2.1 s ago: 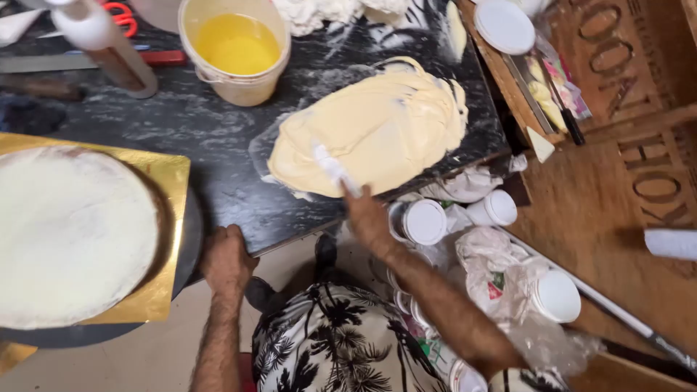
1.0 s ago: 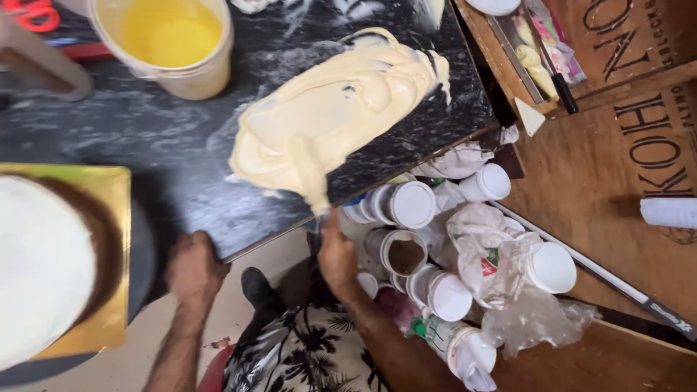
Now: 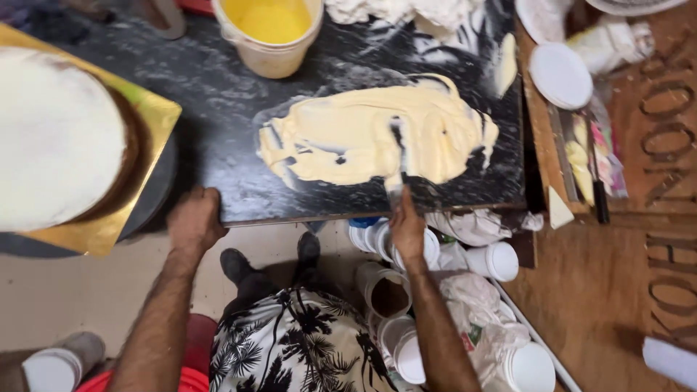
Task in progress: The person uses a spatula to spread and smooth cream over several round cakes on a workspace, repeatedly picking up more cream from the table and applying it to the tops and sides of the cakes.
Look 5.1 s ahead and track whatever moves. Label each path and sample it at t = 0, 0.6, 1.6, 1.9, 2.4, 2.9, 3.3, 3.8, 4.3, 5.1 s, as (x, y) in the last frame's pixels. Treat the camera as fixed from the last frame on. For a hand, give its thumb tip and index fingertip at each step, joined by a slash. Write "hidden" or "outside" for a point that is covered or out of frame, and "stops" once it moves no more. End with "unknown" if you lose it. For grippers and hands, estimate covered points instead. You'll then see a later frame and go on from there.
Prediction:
metal icing spatula with blue handle: (395, 185) (376, 167) (337, 166) (311, 216) (434, 184) (352, 177) (401, 190) (339, 197) (374, 175) (422, 192)
round cake on gold board: (46, 139) (46, 139) (46, 139) (46, 139) (51, 143) (31, 146) (42, 144) (86, 141) (92, 142) (109, 126)
black round cake turntable: (71, 163) (71, 163) (71, 163) (71, 163) (74, 157) (61, 165) (68, 164) (104, 159) (112, 158) (127, 145)
left hand: (221, 227)/(214, 204) (218, 207)/(209, 187) (167, 249)/(127, 222) (56, 247)/(52, 232) (38, 241)/(33, 219) (24, 254)/(21, 237) (28, 247)/(13, 233) (66, 235)/(55, 214) (74, 236)/(66, 221) (73, 217)/(94, 215)
right hand: (399, 208)/(407, 185) (383, 192)/(388, 169) (354, 187)/(352, 159) (333, 240)/(330, 218) (425, 226)/(440, 196) (354, 214)/(363, 186) (402, 222)/(412, 204) (352, 234)/(354, 216) (377, 207)/(376, 194) (407, 220)/(429, 210)

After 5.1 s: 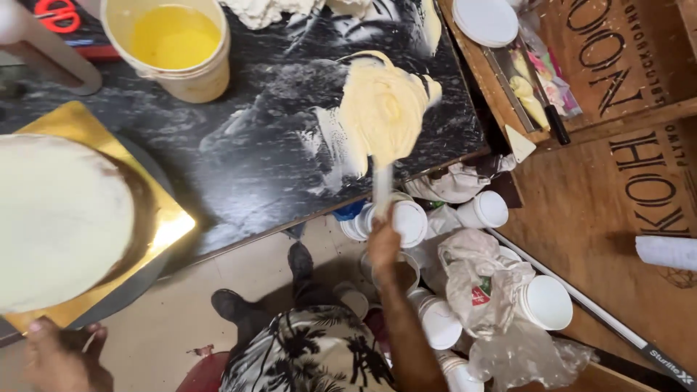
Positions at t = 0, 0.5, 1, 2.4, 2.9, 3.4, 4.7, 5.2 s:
metal icing spatula with blue handle: (382, 191) (347, 200) (335, 200) (126, 249) (118, 255) (148, 225) (148, 239) (149, 224)
round cake on gold board: (49, 221) outside (6, 243) (6, 238) (7, 228) (20, 227) (54, 203) (50, 206)
black round cake turntable: (74, 234) (22, 265) (29, 260) (19, 263) (37, 249) (45, 241) (68, 232) (73, 227)
left hand: (34, 324)/(56, 316) (32, 332)/(60, 337) (38, 329)/(58, 322) (111, 322)/(77, 308) (164, 321)/(139, 290) (157, 315)/(130, 286) (166, 320)/(134, 284) (155, 316)/(125, 286)
right hand: (377, 221)/(393, 205) (364, 229)/(358, 208) (345, 222)/(347, 199) (199, 284)/(161, 263) (192, 287)/(153, 268) (227, 256)/(191, 238) (221, 271)/(186, 253) (224, 259)/(188, 239)

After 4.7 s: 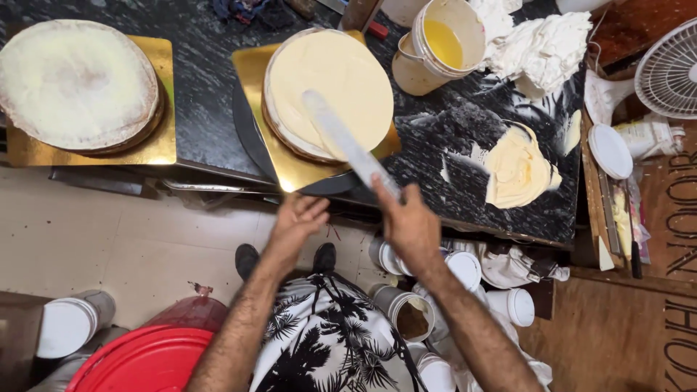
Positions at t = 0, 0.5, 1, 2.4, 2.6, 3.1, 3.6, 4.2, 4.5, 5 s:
metal icing spatula with blue handle: (357, 156) (365, 146) (395, 137) (415, 148) (462, 174) (444, 181) (452, 161) (430, 152) (451, 199) (497, 239)
round cake on gold board: (329, 96) (318, 96) (320, 111) (337, 107) (333, 114) (202, 116) outside outside stops
round cake on gold board: (80, 86) (80, 86) (80, 86) (80, 86) (80, 86) (80, 86) (80, 86) (136, 161) (62, 184) (190, 152)
black round cake turntable: (314, 120) (314, 119) (314, 121) (334, 117) (341, 127) (347, 115) stops
left hand: (318, 222)/(303, 183) (312, 215)/(295, 181) (215, 148)/(231, 142) (298, 183)/(281, 178) (304, 183)/(313, 190) (126, 186)/(127, 156) (22, 27)/(26, 12) (36, 189)/(61, 198) (139, 198)/(143, 191) (213, 176)/(209, 163)
right hand: (388, 209)/(376, 181) (396, 202)/(383, 172) (411, 192)/(408, 163) (406, 204)/(395, 194) (454, 187)/(450, 179) (429, 189)/(432, 189) (437, 152)/(446, 157) (416, 153)/(421, 155) (443, 214)/(445, 214) (497, 260)/(495, 248)

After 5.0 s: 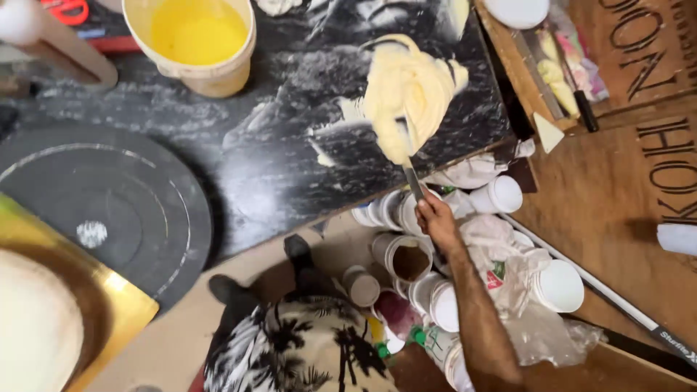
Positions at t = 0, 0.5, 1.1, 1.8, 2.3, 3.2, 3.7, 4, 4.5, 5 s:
metal icing spatula with blue handle: (412, 180) (400, 165) (399, 171) (332, 209) (139, 224) (140, 264) (164, 242) (188, 231) (189, 235) (178, 240)
round cake on gold board: (24, 321) (31, 272) (22, 250) (103, 211) (88, 206) (113, 178) (120, 168) (109, 178) (121, 170) (117, 170)
black round cake turntable: (92, 233) (92, 233) (92, 233) (92, 233) (92, 233) (94, 220) (101, 210) (95, 211) (105, 209) (104, 212)
left hand: (33, 361)/(28, 344) (26, 365)/(20, 342) (50, 335)/(31, 320) (99, 292)/(119, 283) (114, 295)/(100, 283) (198, 299)/(175, 268) (216, 295)/(190, 259) (183, 297)/(148, 269) (194, 299)/(160, 271) (206, 308)/(169, 266)
right hand: (420, 203)/(414, 189) (414, 193)/(408, 174) (408, 206)/(405, 187) (346, 235)/(342, 202) (212, 252)/(161, 238) (218, 301)/(175, 284) (241, 280)/(207, 258) (256, 285)/(225, 256) (255, 287)/(224, 260) (243, 290)/(210, 264)

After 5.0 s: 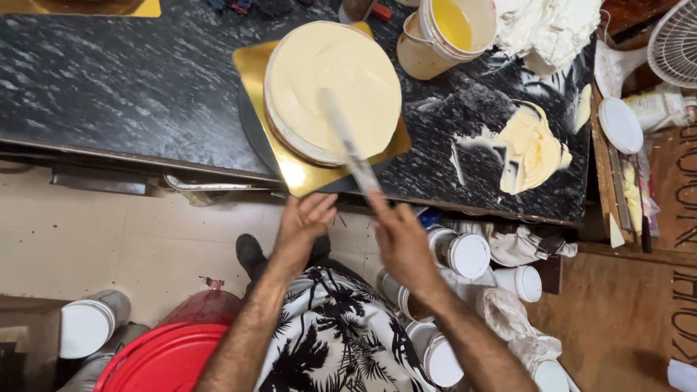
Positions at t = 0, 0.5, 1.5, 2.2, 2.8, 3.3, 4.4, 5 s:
metal icing spatula with blue handle: (357, 161) (345, 162) (356, 154) (358, 158) (282, 189) (431, 173) (438, 133) (502, 207)
round cake on gold board: (333, 93) (331, 92) (318, 107) (320, 94) (325, 102) (303, 109) (171, 108) (171, 108)
black round cake turntable: (320, 113) (320, 111) (306, 122) (310, 111) (315, 119) (372, 117) stops
left hand: (323, 229)/(311, 182) (326, 230)/(323, 186) (207, 110)/(219, 108) (272, 196)/(243, 162) (295, 219)/(285, 180) (227, 179)/(234, 172) outside (175, 148)/(187, 143)
right hand: (376, 226)/(372, 190) (368, 230)/(362, 197) (389, 206)/(375, 178) (382, 220)/(377, 189) (335, 243)/(324, 211) (431, 177)/(428, 170) (411, 160)/(417, 160) (487, 232)/(501, 221)

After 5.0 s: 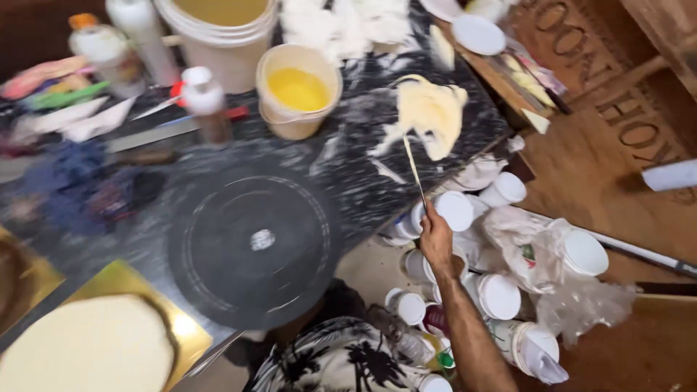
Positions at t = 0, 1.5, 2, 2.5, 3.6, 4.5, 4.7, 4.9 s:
metal icing spatula with blue handle: (420, 188) (403, 174) (374, 224) (367, 207) (283, 216) (278, 197) (265, 239) (271, 211)
round cake on gold board: hidden (238, 245) (249, 234) (243, 244) (226, 222) (200, 217) (202, 215) (197, 232)
black round cake turntable: (259, 241) (259, 241) (259, 241) (259, 241) (259, 241) (201, 250) (204, 249) (203, 258)
left hand: (113, 377)/(121, 361) (217, 340)/(231, 341) (224, 323)/(236, 327) (212, 340)/(224, 342) (213, 296)/(221, 290) (252, 304)/(218, 299) (291, 297)/(268, 282) (258, 310)/(225, 296)
right hand: (425, 216)/(428, 199) (424, 192)/(414, 177) (388, 233)/(382, 216) (392, 224)/(383, 205) (332, 238)/(308, 218) (333, 224)/(304, 211) (324, 259)/(294, 246) (333, 234)/(300, 223)

